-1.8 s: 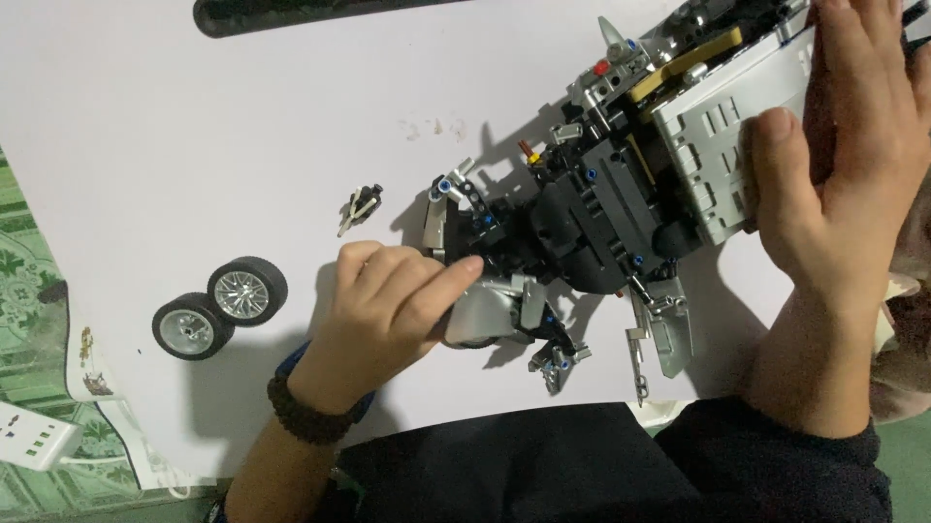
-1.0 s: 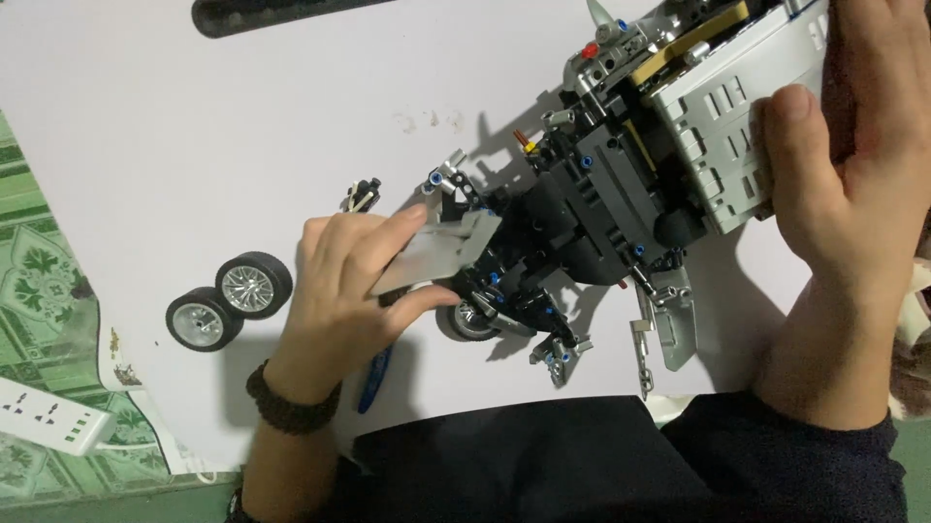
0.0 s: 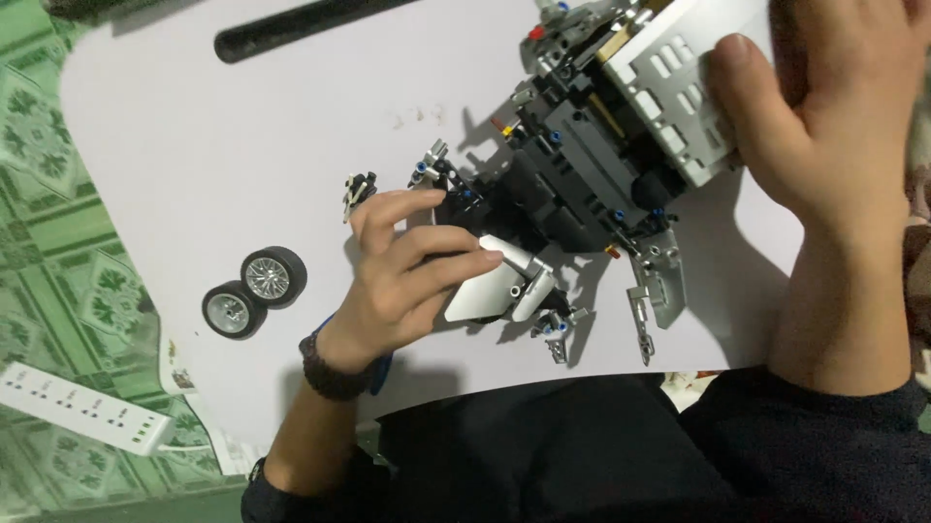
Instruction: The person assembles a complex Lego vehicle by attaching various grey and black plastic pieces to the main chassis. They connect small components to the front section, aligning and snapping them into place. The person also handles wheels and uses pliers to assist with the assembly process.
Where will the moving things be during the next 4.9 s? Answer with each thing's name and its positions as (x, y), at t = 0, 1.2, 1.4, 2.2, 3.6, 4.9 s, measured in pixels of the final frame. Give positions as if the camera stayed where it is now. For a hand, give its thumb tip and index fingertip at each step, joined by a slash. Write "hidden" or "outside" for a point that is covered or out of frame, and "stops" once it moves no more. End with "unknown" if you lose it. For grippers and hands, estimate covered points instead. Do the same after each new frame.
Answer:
silver Lego panel with black mount: (498, 283) (478, 306) (482, 304) (491, 306) (534, 408) (539, 411)
left hand: (458, 253)/(495, 257) (452, 286)/(463, 239) (466, 303)/(471, 244) (433, 293)/(453, 291) (478, 387)/(484, 368) (487, 400)/(509, 351)
right hand: (735, 38)/(777, 23) (726, 339)/(699, 287) outside (722, 269)/(634, 253) (516, 436)/(523, 365) (557, 405)/(536, 374)

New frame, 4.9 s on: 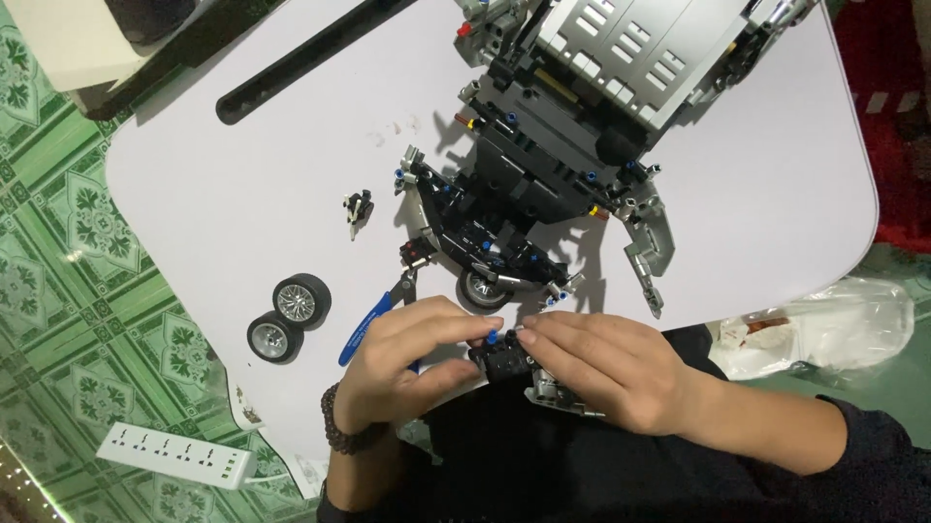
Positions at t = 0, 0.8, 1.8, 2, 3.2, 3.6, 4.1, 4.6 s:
grey and black Lego vehicle chassis: (585, 109) (585, 109) (585, 109) (585, 109) (586, 88) (572, 92) (562, 103) (561, 105)
silver Lego panel with black mount: (535, 372) (527, 256) (514, 257) (518, 257) (536, 264) (528, 269) (521, 278) (536, 277)
left hand: (482, 368)/(495, 320) (450, 241)/(463, 241) (410, 286)/(414, 315) (415, 280)/(447, 294) (451, 275)/(471, 237) (455, 281)/(465, 246) stops
right hand: (551, 364)/(525, 337) (582, 374)/(595, 324) (497, 284)/(481, 257) (501, 268)/(487, 256) (518, 313)/(517, 273) (507, 319)/(502, 275) (494, 327)/(494, 275) (514, 324)/(502, 281)

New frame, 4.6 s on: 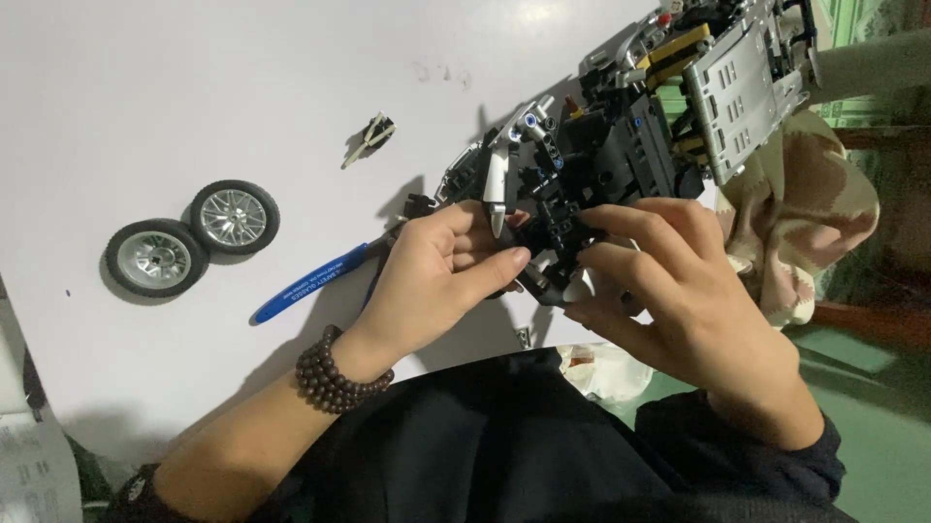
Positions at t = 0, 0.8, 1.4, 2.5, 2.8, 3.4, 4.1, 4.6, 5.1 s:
silver Lego panel with black mount: (585, 269) (589, 272) (577, 268) (583, 275) (589, 301) (615, 325) (582, 306) (578, 307) (587, 294)
small black Lego connector with blue pin: hidden hidden hidden (483, 216) (524, 261) (535, 285) hidden hidden (576, 274)
left hand: (524, 255)/(532, 222) (520, 256)/(530, 231) (503, 235)/(498, 251) (488, 215)/(489, 203) (540, 264)/(544, 241) (547, 300)/(549, 298) (562, 320)/(585, 270) (577, 317)/(591, 293) (565, 298)/(567, 227)
right hand: (570, 305)/(588, 260) (572, 316)/(593, 253) (553, 318)/(540, 203) (606, 297)/(592, 269) (602, 325)/(590, 287) (611, 353)/(592, 319) (579, 329)/(579, 283) (570, 332)/(587, 295) (605, 334)/(586, 288)

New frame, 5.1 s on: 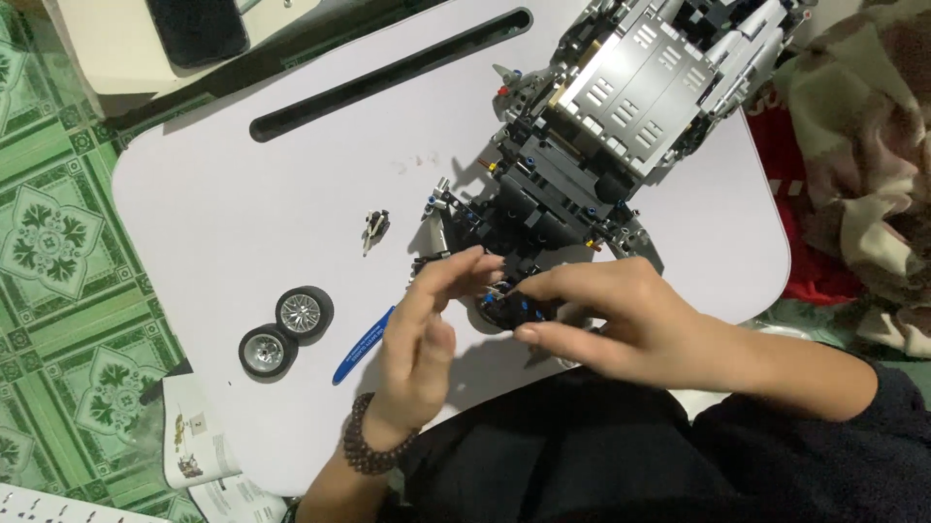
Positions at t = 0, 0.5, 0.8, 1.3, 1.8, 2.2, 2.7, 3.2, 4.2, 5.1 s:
grey and black Lego vehicle chassis: (585, 157) (585, 157) (585, 157) (595, 135) (557, 154) (566, 159) (561, 162) stops
silver Lego panel with black mount: (524, 308) (567, 265) (583, 263) (562, 283) (537, 291) (536, 294) (544, 300) (542, 295) (540, 290) (532, 268)
left hand: (449, 322)/(481, 259) (447, 281)/(443, 325) (462, 267)/(454, 300) (483, 283)/(494, 261) (475, 308)/(486, 317) (477, 312)/(483, 322) (474, 315)/(487, 312) (475, 319)/(488, 304) stops
right hand: (526, 341)/(509, 305) (572, 259)/(547, 207) (587, 255)/(563, 218) (536, 264)/(513, 231) (516, 267)/(493, 234) (522, 252)/(492, 230) (530, 255)/(512, 237) (532, 251)/(509, 234) (516, 252)/(493, 241) (508, 280)/(498, 242)

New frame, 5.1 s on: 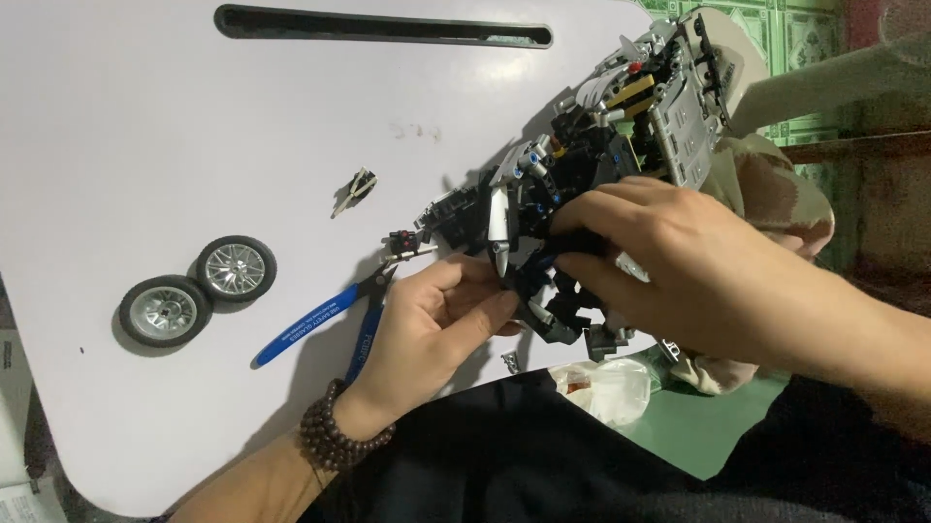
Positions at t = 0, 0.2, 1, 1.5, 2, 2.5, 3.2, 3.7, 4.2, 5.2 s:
grey and black Lego vehicle chassis: (604, 171) (602, 171) (600, 172) (598, 175) (605, 171) (624, 171) (626, 173) (633, 174) (636, 178) (649, 168)
silver Lego panel with black mount: (589, 261) (585, 262) (586, 265) (584, 265) (595, 271) (595, 298) (575, 311) (585, 300) (561, 298) (577, 303)
left hand: (513, 302)/(521, 290) (512, 302)/(520, 289) (513, 305)/(518, 292) (510, 304)/(508, 274) (516, 305)/(525, 274) (533, 331)/(521, 288) (510, 322)/(506, 314) (505, 322)/(520, 284) (508, 328)/(509, 304) (508, 313)/(495, 304)
right hand: (563, 269)/(550, 229) (563, 268)/(549, 230) (556, 268)/(560, 238) (559, 275)/(551, 237) (588, 284)/(552, 247) (557, 314)/(512, 281) (544, 333)/(502, 300) (570, 315)/(523, 275) (547, 317)/(517, 291) (541, 349)/(532, 285)

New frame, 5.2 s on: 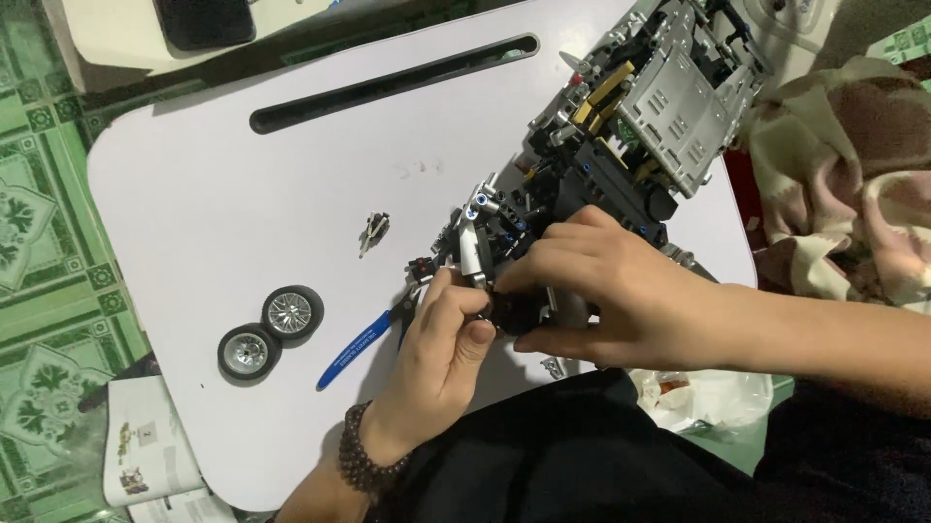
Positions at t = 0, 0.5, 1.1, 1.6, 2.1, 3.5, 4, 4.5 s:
silver Lego panel with black mount: (550, 309) (544, 316) (534, 317) (579, 321) (584, 317) (600, 317) (597, 312) hidden
left hand: (485, 326)/(485, 317) (494, 331)/(481, 325) (489, 325)/(476, 329) (478, 319)/(463, 281) (501, 329)/(500, 276) (499, 342)/(488, 276) stops
right hand: (521, 357)/(500, 298) (516, 354)/(499, 305) (506, 352)/(497, 310) (541, 290)/(523, 279) (548, 281)/(534, 266) (561, 277)/(552, 272) (559, 277)/(551, 269) (556, 267)/(551, 269)

